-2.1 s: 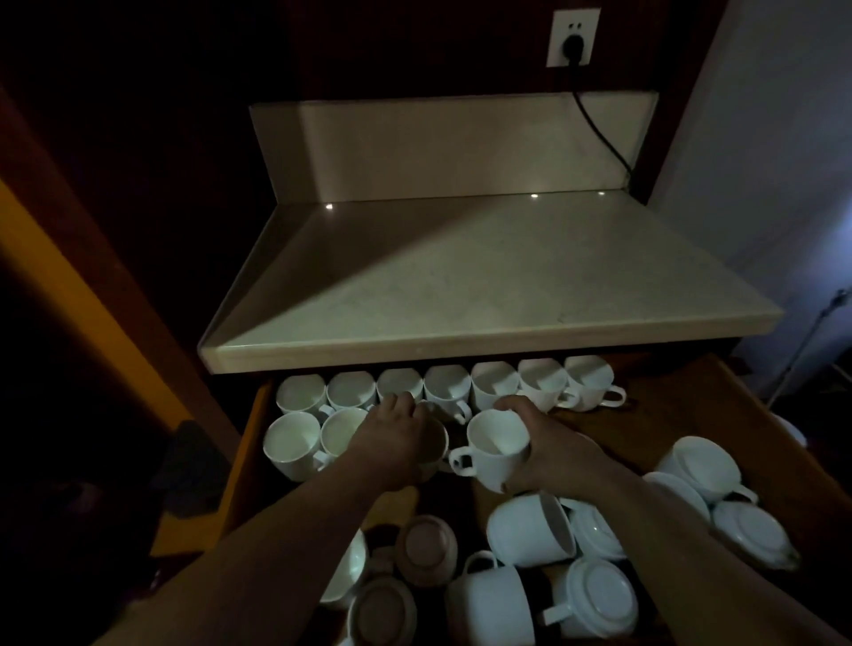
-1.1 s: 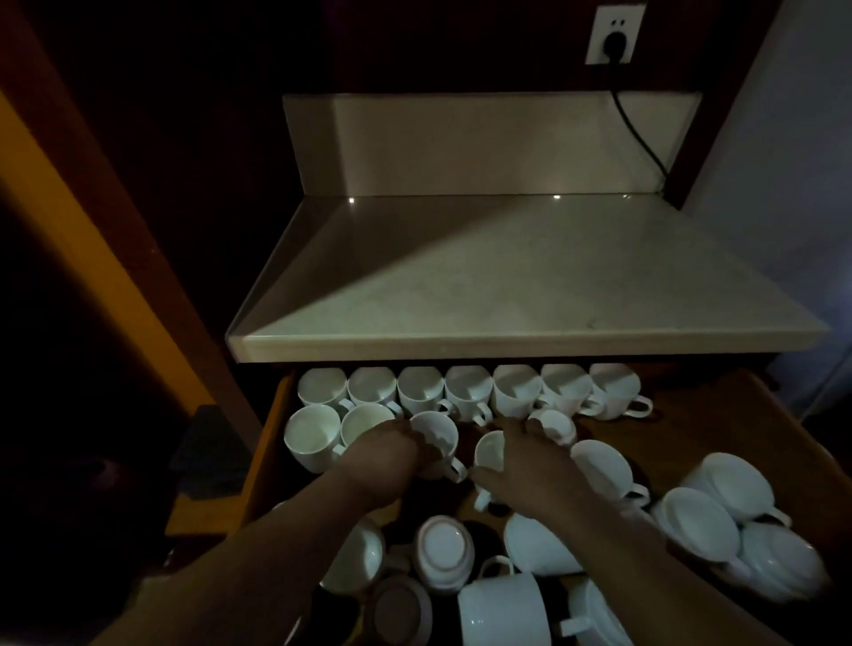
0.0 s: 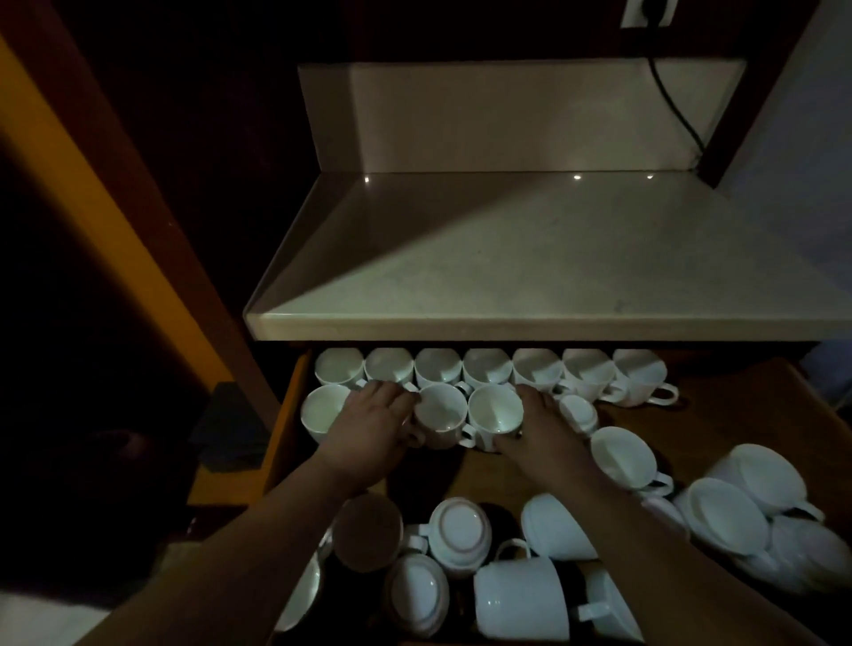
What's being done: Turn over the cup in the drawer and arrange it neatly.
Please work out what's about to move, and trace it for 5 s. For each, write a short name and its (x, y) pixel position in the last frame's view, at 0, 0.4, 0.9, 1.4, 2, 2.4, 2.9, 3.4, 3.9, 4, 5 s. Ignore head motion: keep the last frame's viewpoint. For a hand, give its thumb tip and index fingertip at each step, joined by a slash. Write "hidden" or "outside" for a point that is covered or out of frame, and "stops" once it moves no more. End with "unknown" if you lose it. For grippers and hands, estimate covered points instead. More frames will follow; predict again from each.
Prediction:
white ceramic mug: (576, 414) (576, 414) (545, 416) (593, 422) (616, 424) (622, 376) (569, 414) (579, 424) (563, 421) (559, 419) (562, 406)
white ceramic mug: (623, 459) (623, 459) (638, 458) (653, 457) (709, 451) (716, 450) (716, 450) (692, 448) (628, 424) (620, 420) (619, 416)
left hand: (410, 442)/(413, 404) (393, 444)/(394, 415) (349, 442)/(355, 385) (580, 441)/(583, 419) (608, 442)/(597, 389) (633, 389)/(593, 366) (575, 436)/(578, 402) (578, 465)/(583, 451) (566, 440)/(566, 436) (557, 436)/(561, 435) (589, 443)/(582, 419)
right hand: (489, 434)/(514, 386) (495, 433)/(512, 389) (531, 424)/(537, 394) (632, 468)/(640, 438) (656, 429)/(647, 393) (646, 390)/(620, 353) (576, 439)/(587, 402) (652, 439)/(659, 403) (616, 459)/(625, 418) (606, 449)/(618, 408) (659, 427)/(655, 400)

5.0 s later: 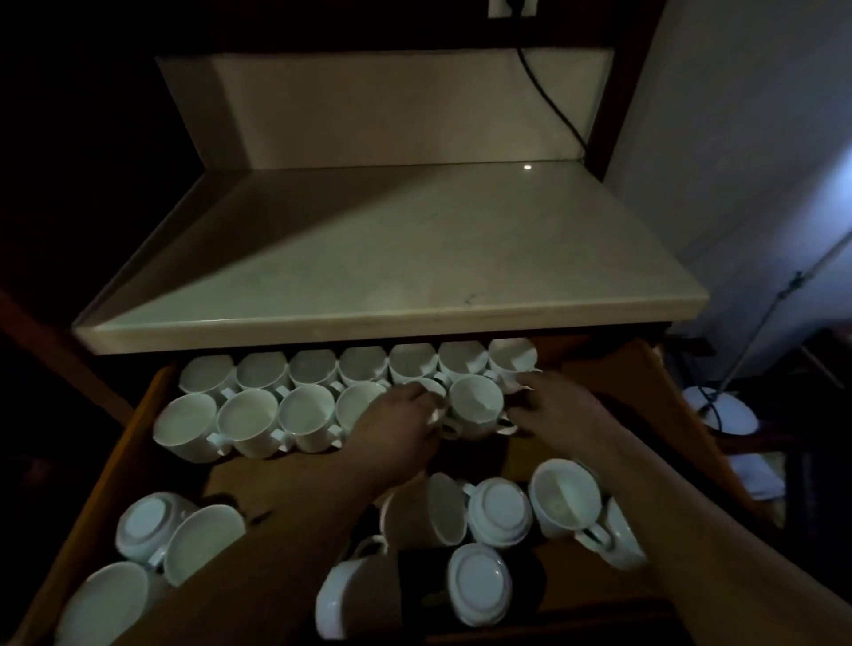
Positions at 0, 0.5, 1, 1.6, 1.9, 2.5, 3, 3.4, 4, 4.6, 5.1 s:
white ceramic mug: (603, 448) (597, 445) (541, 402) (533, 396) (525, 400) (510, 409) stops
white ceramic mug: (154, 526) (154, 526) (154, 526) (154, 526) (154, 526) hidden hidden hidden (164, 505) (131, 465) (152, 496)
white ceramic mug: (204, 543) (204, 543) (204, 543) (204, 543) (204, 543) (206, 552) (234, 529) (271, 511) (231, 527) (196, 543) (196, 543)
left hand: (438, 435)/(439, 411) (550, 504)/(563, 446) (493, 420)/(489, 413) (496, 420)/(484, 412) (374, 429)/(372, 414) (124, 545)/(153, 505) (177, 542)/(181, 510) (199, 525)/(195, 514) (177, 478)/(184, 478) (74, 454)/(116, 407) (159, 527)/(163, 444)
right hand: (506, 414)/(510, 388) (588, 462)/(593, 431) (533, 433)/(537, 396) (526, 424)/(535, 378) (474, 398)/(472, 379) (145, 571)/(160, 519) (179, 581)/(229, 494) (237, 538)/(286, 448) (202, 485)/(248, 443) (150, 423)/(160, 421) (217, 466)/(258, 415)

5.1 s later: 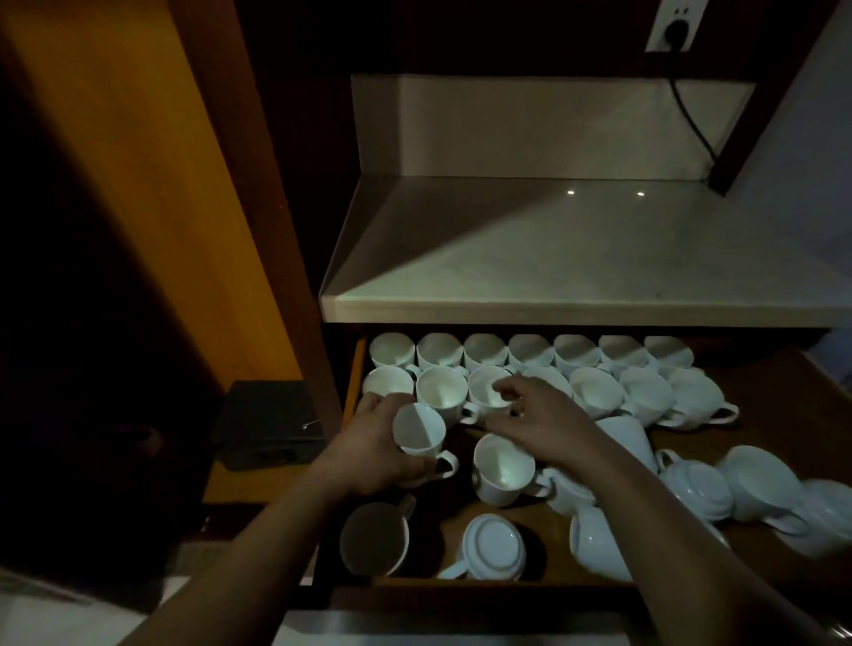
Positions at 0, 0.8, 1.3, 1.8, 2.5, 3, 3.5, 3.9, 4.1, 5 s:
white ceramic mug: (419, 440) (420, 449) (418, 448) (402, 442) (393, 437) (388, 438) stops
white ceramic mug: (505, 469) (492, 458) (479, 447) (454, 440) stops
white ceramic mug: (568, 490) (568, 490) (568, 490) (568, 490) (568, 490) (568, 490) (568, 490) (568, 490) (568, 490) (598, 478)
left hand: (439, 463)/(417, 397) (440, 472)/(409, 407) (423, 484)/(432, 461) (413, 467)/(414, 453) (398, 460)/(404, 449) (430, 454)/(433, 416) (440, 466)/(440, 458) (446, 462)/(449, 445) (497, 445)/(496, 427) (605, 493)/(570, 466)
right hand: (480, 417)/(491, 380) (484, 489)/(488, 418) (480, 473)/(486, 429) (459, 466)/(460, 432) (465, 461)/(463, 416) (459, 466)/(465, 423) (464, 453)/(458, 430) (470, 453)/(463, 437) (557, 428)/(555, 416) (642, 465)/(634, 424)

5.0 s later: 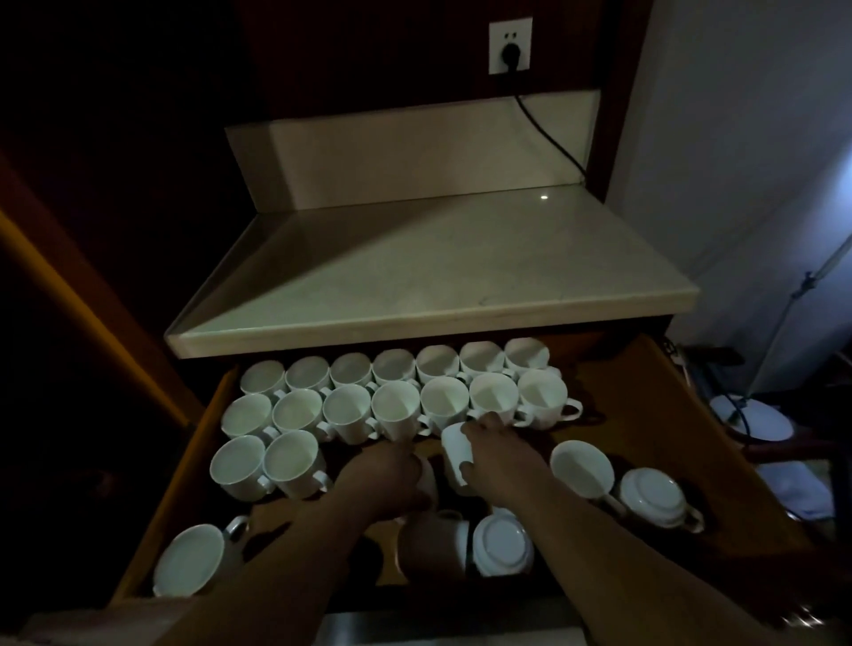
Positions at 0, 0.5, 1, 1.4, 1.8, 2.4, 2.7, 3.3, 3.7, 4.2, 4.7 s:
white ceramic mug: (417, 482) (411, 423) (389, 459) (394, 488) (375, 490) (370, 493) (370, 493) (359, 487) (365, 471) (350, 460) (345, 458)
white ceramic mug: (461, 456) (460, 453) (460, 449) (451, 465) (460, 458) (447, 472) (450, 477) (450, 476) (436, 472) (413, 460) (410, 459)
left hand: (425, 495)/(405, 473) (413, 432)/(385, 405) (411, 506)/(392, 419) (393, 515)/(384, 437) (396, 497)/(382, 455) (387, 508)/(374, 461) (387, 504)/(378, 462) (377, 500)/(372, 456) (359, 470)/(386, 446) (331, 481)/(354, 421) (307, 475)/(302, 467)
right hand: (464, 465)/(467, 426) (446, 387)/(442, 420) (382, 492)/(394, 435) (413, 448)/(430, 436) (454, 453)/(466, 419) (459, 474)/(465, 463) (464, 495)/(465, 475) (458, 493)/(435, 425) (443, 502)/(450, 447) (404, 488)/(435, 442) (350, 475)/(373, 439)

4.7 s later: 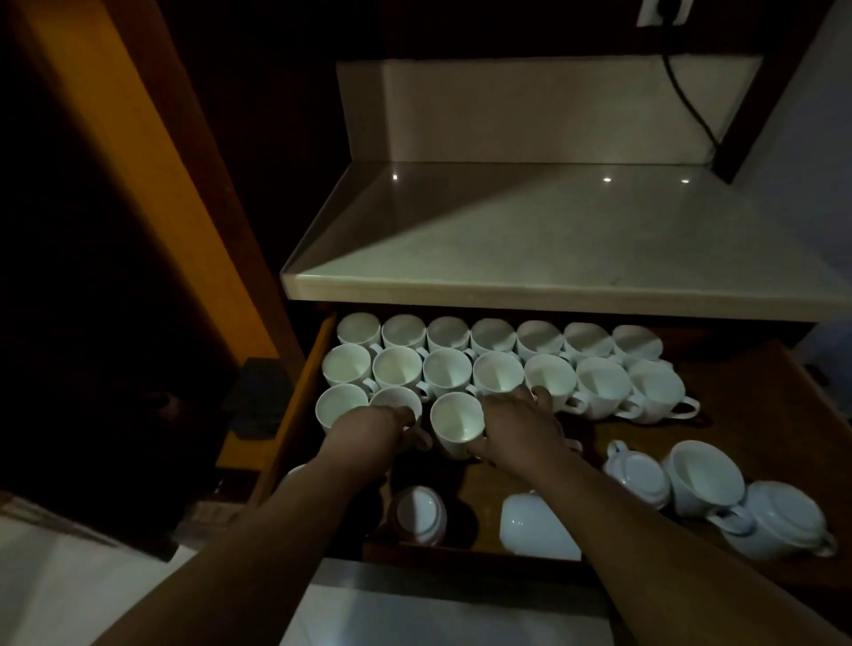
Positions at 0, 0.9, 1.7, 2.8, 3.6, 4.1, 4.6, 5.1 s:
white ceramic mug: (525, 434) (519, 431) (503, 422) (518, 426) (517, 419) (517, 414) (508, 415) (507, 414)
white ceramic mug: (638, 478) (638, 478) (638, 478) hidden (695, 401) (613, 440) (585, 424) (573, 422)
left hand: (416, 433)/(408, 425) (468, 443)/(453, 434) (467, 438)/(452, 438) (664, 467)/(654, 448) (642, 366)/(633, 395) (557, 443)/(533, 426) (534, 438)/(526, 423) (520, 442)/(524, 426)
right hand: (463, 441)/(481, 408) (516, 459)/(533, 417) (494, 452)/(522, 411) (717, 507)/(689, 440) (681, 411)/(669, 364) (582, 453)/(606, 419) (568, 450)/(591, 401) (551, 450)/(579, 401)

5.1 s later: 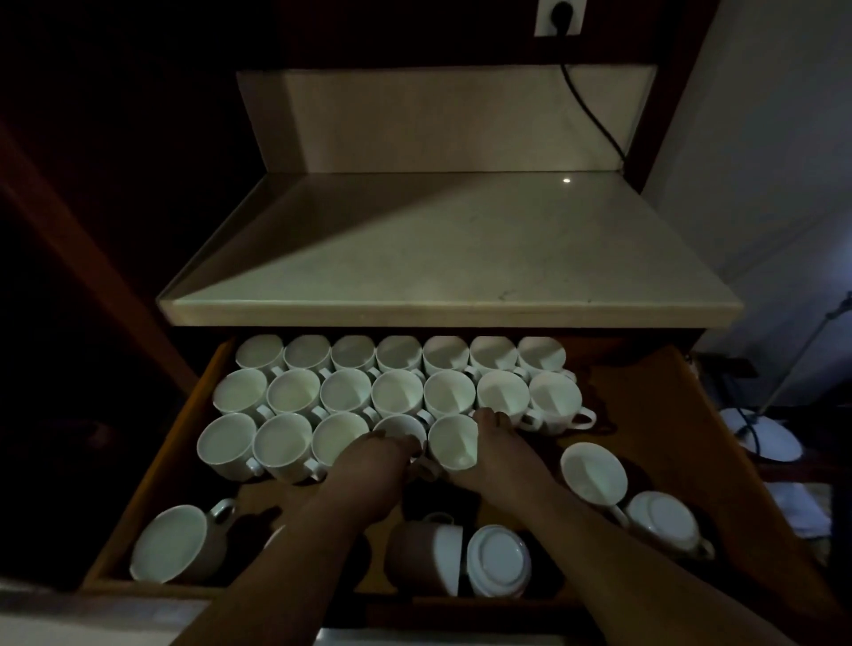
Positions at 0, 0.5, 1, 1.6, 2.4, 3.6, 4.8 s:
white ceramic mug: (594, 476) (594, 476) (579, 484) (530, 455) (519, 456) (519, 456) (520, 444)
white ceramic mug: (663, 523) (663, 523) (663, 523) (663, 523) (663, 523) (596, 382) (577, 452)
left hand: (412, 466)/(419, 448) (438, 475)/(441, 458) (477, 467)/(473, 446) (482, 467)/(474, 459) (492, 468)/(486, 453) (614, 367)/(595, 378) (523, 466)/(524, 461)
right hand: (439, 474)/(474, 419) (458, 473)/(471, 417) (547, 475)/(565, 426) (523, 485)/(543, 416) (582, 470)/(583, 443) (610, 384)/(609, 343) (565, 487)/(594, 419)

